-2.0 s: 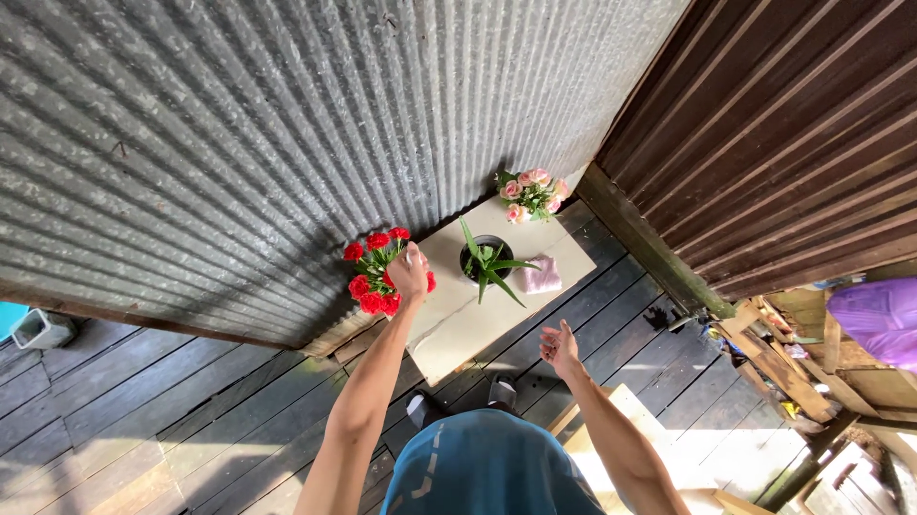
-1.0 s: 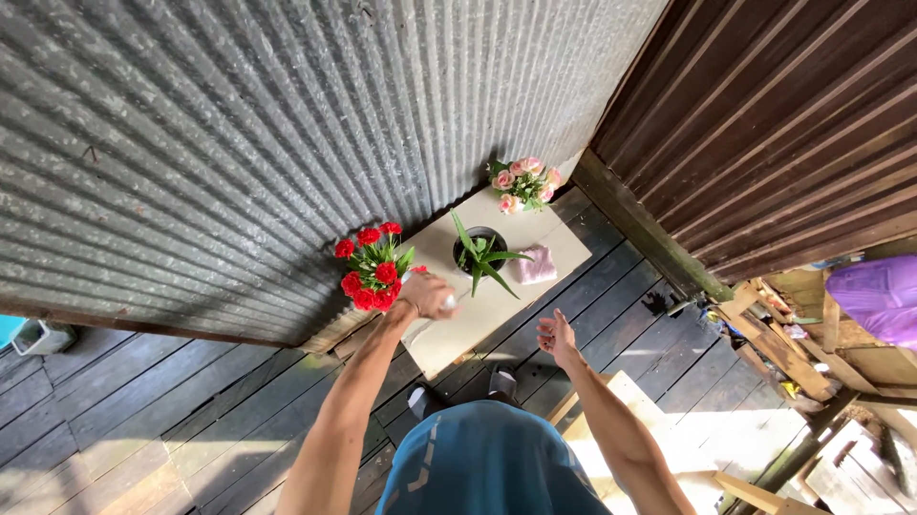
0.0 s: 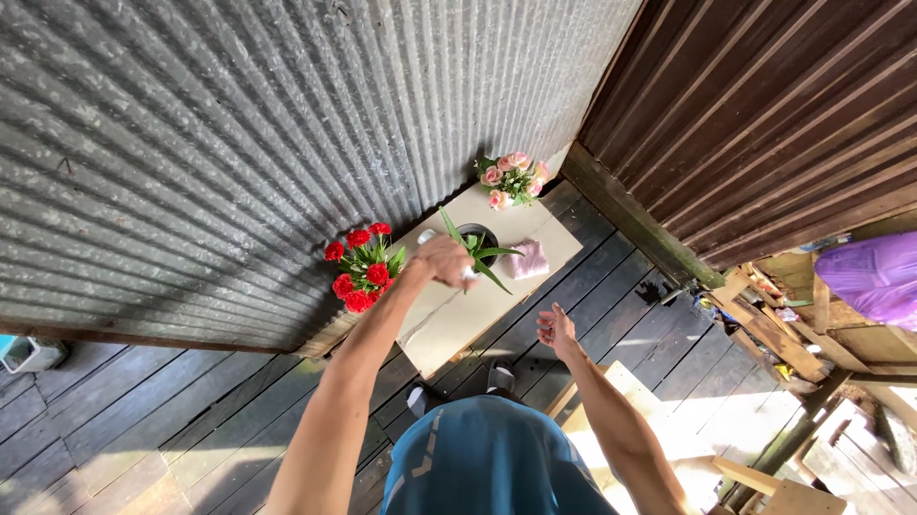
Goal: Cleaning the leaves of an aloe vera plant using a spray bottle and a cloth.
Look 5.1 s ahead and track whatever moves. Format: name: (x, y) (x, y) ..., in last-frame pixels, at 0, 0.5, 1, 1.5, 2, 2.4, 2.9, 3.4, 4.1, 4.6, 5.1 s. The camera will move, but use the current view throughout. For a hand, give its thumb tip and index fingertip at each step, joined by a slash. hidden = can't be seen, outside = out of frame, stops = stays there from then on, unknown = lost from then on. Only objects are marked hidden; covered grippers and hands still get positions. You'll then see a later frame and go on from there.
small white spray bottle: (449, 256) (477, 254) (493, 240) (463, 215) (445, 215) (438, 219) (421, 225) (413, 232) (422, 231) (416, 222) (428, 231)
left hand: (475, 277)/(454, 267) (508, 277)/(483, 273) (528, 234)/(504, 249) (503, 213)/(477, 226) (490, 223)/(457, 229) (482, 216)/(454, 234) (458, 217)/(431, 231) (450, 225)/(424, 233) (453, 216)/(434, 243) (437, 206)/(426, 231) (450, 224)/(431, 231)
right hand: (554, 303)/(540, 313) (549, 275)/(535, 287) (541, 269)/(532, 276) (536, 273)/(530, 280) (530, 276)/(525, 282) (528, 275)/(523, 281) (527, 272)/(522, 278) (527, 274)/(523, 280) stops

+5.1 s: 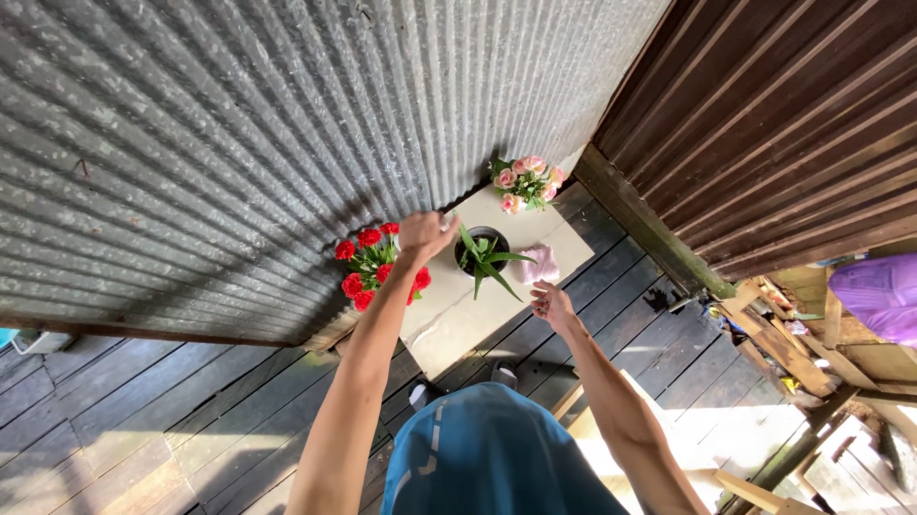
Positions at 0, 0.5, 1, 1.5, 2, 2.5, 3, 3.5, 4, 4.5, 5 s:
small white spray bottle: (437, 227) (441, 245) (442, 256) (446, 262) (439, 247) (428, 244) (439, 257) (442, 270) (486, 257) (487, 279) (477, 228)
left hand: (460, 222)/(440, 227) (467, 241)/(446, 245) (475, 267)/(456, 262) (475, 282)/(459, 267) (457, 241)/(445, 248) (445, 234)/(438, 247) (457, 244)/(456, 261) (461, 267)/(449, 271) (509, 253)/(492, 262) (505, 320)/(489, 294) (499, 221)/(493, 241)

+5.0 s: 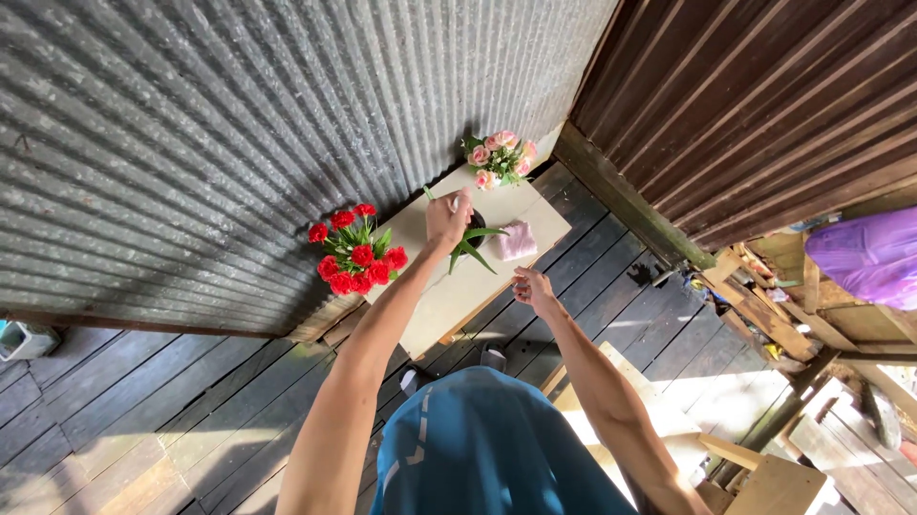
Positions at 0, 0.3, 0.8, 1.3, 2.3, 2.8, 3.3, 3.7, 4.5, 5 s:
small white spray bottle: (454, 209) (456, 240) (457, 243) (431, 235) (412, 201) (420, 231) (413, 254) (412, 266) (422, 271) (419, 269)
left hand: (475, 201)/(471, 221) (488, 261)/(469, 252) (483, 270)/(470, 249) (465, 244)/(445, 241) (431, 189)/(429, 213) (438, 221)/(428, 239) (439, 259)/(423, 257) (436, 269)/(421, 261) (430, 240)/(435, 269) (422, 240)/(430, 263)
right hand: (514, 266)/(517, 271) (513, 266)/(512, 270) (510, 258)/(510, 263) (516, 264)/(517, 270) (517, 273)/(518, 277) (517, 274)/(518, 277) (515, 275)/(515, 280) (515, 278)/(514, 283) stops

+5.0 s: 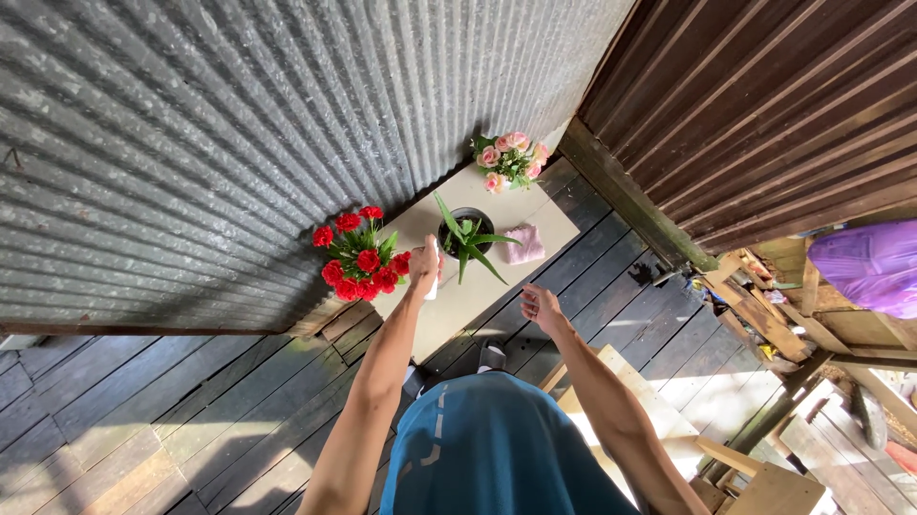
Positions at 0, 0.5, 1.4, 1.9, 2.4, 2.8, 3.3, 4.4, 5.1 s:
small white spray bottle: (431, 267) (433, 268) (403, 228) (432, 245) (411, 241) (439, 261) (437, 259) (429, 241) (428, 259)
left hand: (434, 238)/(443, 262) (435, 233)/(444, 258) (411, 209)/(422, 228) (463, 249)/(446, 242) (410, 222)/(426, 236) (460, 256)/(443, 257) (462, 262)/(445, 256) (442, 233)/(436, 241) (455, 269)/(441, 256)
right hand: (526, 284)/(523, 289) (526, 285)/(524, 290) (528, 286)/(526, 290) (526, 284)/(525, 286) (529, 281)/(527, 284) (529, 283)/(527, 286) (529, 286)/(528, 289) (515, 280)/(515, 284) (509, 265)/(513, 265)

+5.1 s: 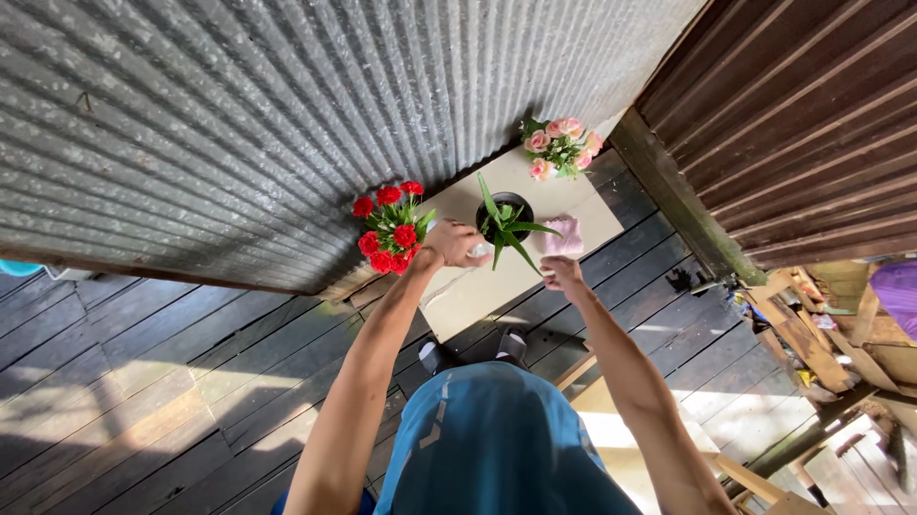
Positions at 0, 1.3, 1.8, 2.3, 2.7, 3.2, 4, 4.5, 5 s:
small white spray bottle: (461, 245) (444, 253) (439, 252) (432, 263) (466, 292) (470, 299) (509, 287) (523, 290) (551, 303)
left hand: (487, 257)/(474, 243) (460, 247)/(447, 249) (454, 244)/(444, 249) (445, 251)/(443, 261) (490, 301)/(476, 287) (491, 309)/(472, 301) (523, 271)/(516, 271) (538, 279)/(524, 277) (514, 281)/(507, 276)
right hand: (540, 260)/(543, 261) (517, 239)/(516, 245) (514, 238)/(511, 240) (533, 259)/(529, 259) (546, 274)/(543, 274) (550, 285)/(547, 288) (531, 304)/(532, 299) (515, 301)/(523, 289) (535, 303)/(538, 298)

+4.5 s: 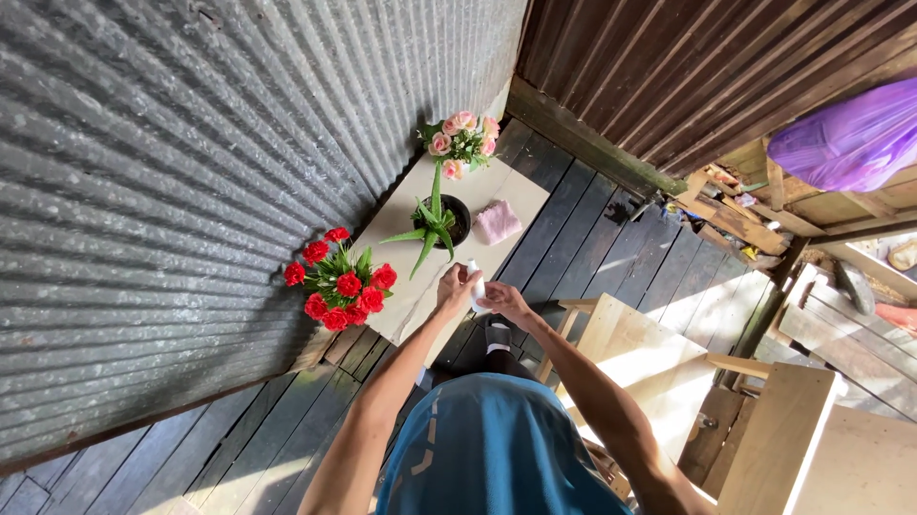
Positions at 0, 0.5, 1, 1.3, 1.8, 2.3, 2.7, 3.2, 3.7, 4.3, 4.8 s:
small white spray bottle: (477, 288) (506, 290) (506, 271) (510, 268) (502, 268) (499, 258) (506, 237) (517, 224) (526, 219) (517, 245) (508, 286)
left hand: (487, 271)/(474, 274) (465, 283)/(457, 280) (444, 280)/(442, 284) (436, 271)/(438, 273) (430, 261)/(434, 264) (429, 257)/(436, 258) (428, 250)/(434, 258) (425, 250)/(435, 253) (420, 242)/(432, 247) (414, 254)/(422, 254) (425, 247)/(423, 252)
right hand: (473, 301)/(477, 286) (491, 296)/(493, 290) (490, 261)/(494, 259) (490, 260)/(502, 255) (485, 239)/(493, 270) (479, 226)/(481, 255) (504, 198)/(494, 233) (517, 185)/(502, 220) (535, 177)/(513, 207) (528, 202)/(508, 233) (509, 247)/(495, 278)

